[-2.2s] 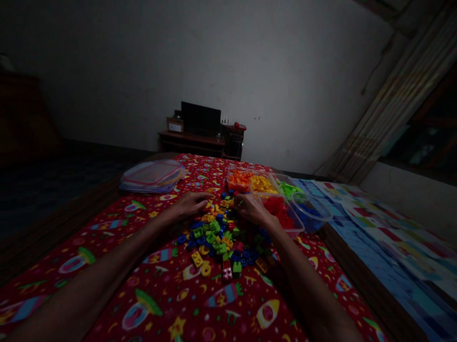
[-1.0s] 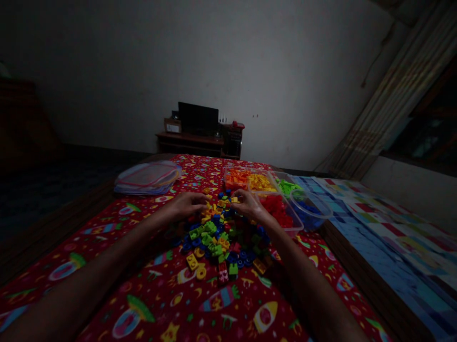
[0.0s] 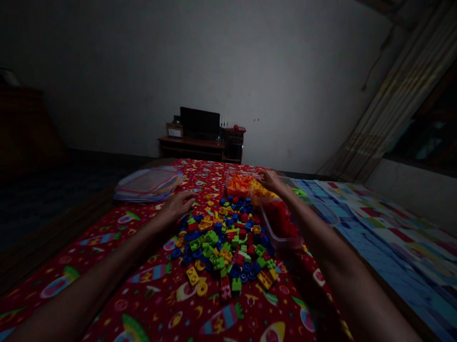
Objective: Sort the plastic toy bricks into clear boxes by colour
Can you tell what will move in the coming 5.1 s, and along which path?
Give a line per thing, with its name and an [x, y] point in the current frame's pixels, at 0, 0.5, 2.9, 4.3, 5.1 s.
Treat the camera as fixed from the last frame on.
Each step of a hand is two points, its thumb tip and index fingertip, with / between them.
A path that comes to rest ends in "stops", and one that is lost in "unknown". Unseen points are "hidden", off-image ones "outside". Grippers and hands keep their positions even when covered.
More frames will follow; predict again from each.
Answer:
blue toy brick: hidden hidden [244, 200] [303, 188] hidden
left hand: [198, 200]/[200, 197] [213, 210]/[214, 210] [215, 218]/[219, 214] [220, 209]/[219, 206] [222, 206]/[221, 199]
right hand: [257, 180]/[256, 177] [222, 213]/[220, 215] [248, 207]/[243, 210] [306, 192]/[300, 184] [240, 218]/[233, 213]

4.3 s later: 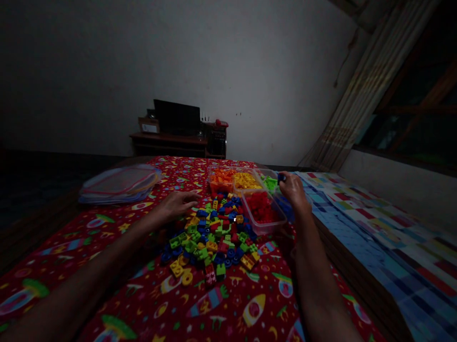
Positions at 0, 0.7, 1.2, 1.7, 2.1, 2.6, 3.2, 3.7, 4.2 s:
blue toy brick: hidden hidden [214, 200] [288, 182] hidden hidden hidden hidden hidden
left hand: [202, 203]/[201, 202] [203, 200]/[203, 194] [212, 197]/[210, 192] [203, 192]/[203, 196] [232, 197]/[233, 198] [228, 194]/[224, 199] [229, 208]/[225, 209] [203, 213]/[204, 215] [209, 219]/[214, 211]
right hand: [283, 182]/[278, 175] [223, 211]/[216, 207] [216, 205]/[211, 197] [286, 183]/[286, 179] [262, 178]/[259, 176] [250, 184]/[247, 184] [246, 187]/[244, 187] [225, 213]/[218, 211] [221, 214]/[218, 212]

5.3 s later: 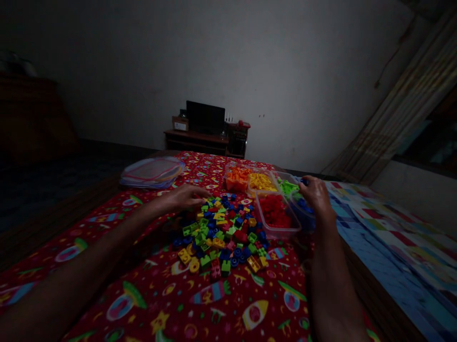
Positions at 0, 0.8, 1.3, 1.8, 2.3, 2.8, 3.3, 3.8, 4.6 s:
left hand: [208, 202]/[212, 200] [212, 214]/[212, 213] [216, 201]/[214, 205] [224, 200]/[219, 207] [220, 192]/[218, 198] [205, 197]/[205, 198] [209, 206]/[211, 204] [195, 212]/[199, 211] [204, 192]/[202, 194]
right hand: [300, 183]/[300, 179] [231, 218]/[224, 218] [227, 214]/[227, 214] [230, 215]/[226, 215] [244, 194]/[244, 201] [269, 180]/[266, 185] [223, 226]/[223, 223] [226, 216]/[225, 216] [258, 189]/[257, 189]

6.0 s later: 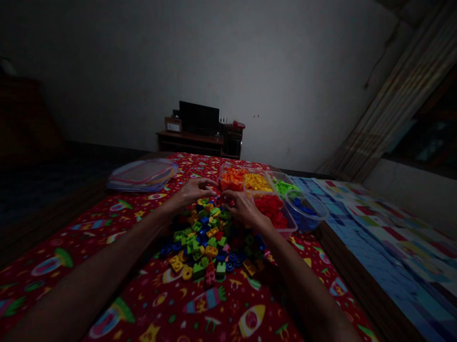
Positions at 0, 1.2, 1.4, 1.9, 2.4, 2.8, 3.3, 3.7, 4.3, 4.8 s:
blue toy brick: hidden hidden hidden hidden [234, 196] [283, 183] hidden hidden hidden hidden
right hand: [224, 204]/[220, 201] [242, 199]/[238, 203] [238, 210]/[230, 208] [231, 202]/[228, 193] [229, 204]/[227, 199] [280, 186]/[282, 187] [281, 185]/[280, 185] [271, 187]/[271, 186] [230, 215]/[224, 214] [229, 216]/[223, 214]

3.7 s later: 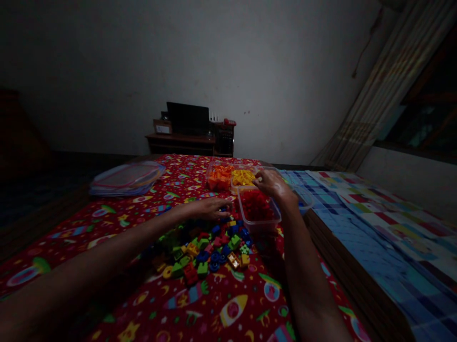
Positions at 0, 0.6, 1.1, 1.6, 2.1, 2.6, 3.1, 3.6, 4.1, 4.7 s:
yellow toy brick: hidden hidden hidden [185, 203] [225, 191] [258, 181] [241, 180] hidden hidden hidden
red toy brick: hidden hidden hidden [220, 203] [210, 200] hidden hidden hidden hidden hidden
left hand: [230, 215]/[230, 215] [195, 208]/[199, 210] [208, 226]/[212, 224] [197, 207]/[198, 203] [202, 202]/[203, 192] [182, 193]/[182, 195] [249, 296]/[261, 282] [232, 244]/[229, 241] [209, 211]/[214, 202] [199, 211]/[202, 212]
right hand: [255, 181]/[255, 180] [216, 212]/[211, 212] [215, 214]/[211, 212] [217, 209]/[215, 207] [204, 206]/[201, 205] [252, 187]/[253, 182] [238, 183]/[238, 184] [234, 186]/[234, 186] [229, 202]/[223, 202] [223, 206]/[219, 203]

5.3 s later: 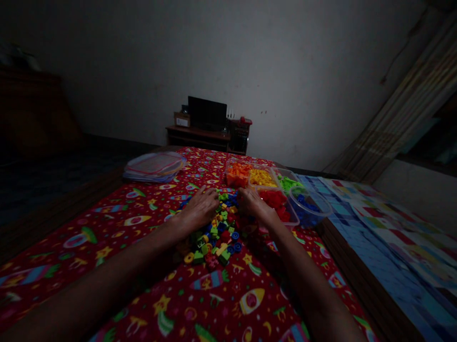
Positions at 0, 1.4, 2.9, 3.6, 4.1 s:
left hand: [214, 209]/[217, 211] [221, 200]/[220, 194] [201, 189]/[200, 186] [204, 194]/[205, 188] [204, 208]/[208, 203]
right hand: [241, 199]/[237, 197] [244, 187]/[242, 185] [272, 200]/[264, 202] [232, 211]/[228, 214] unknown

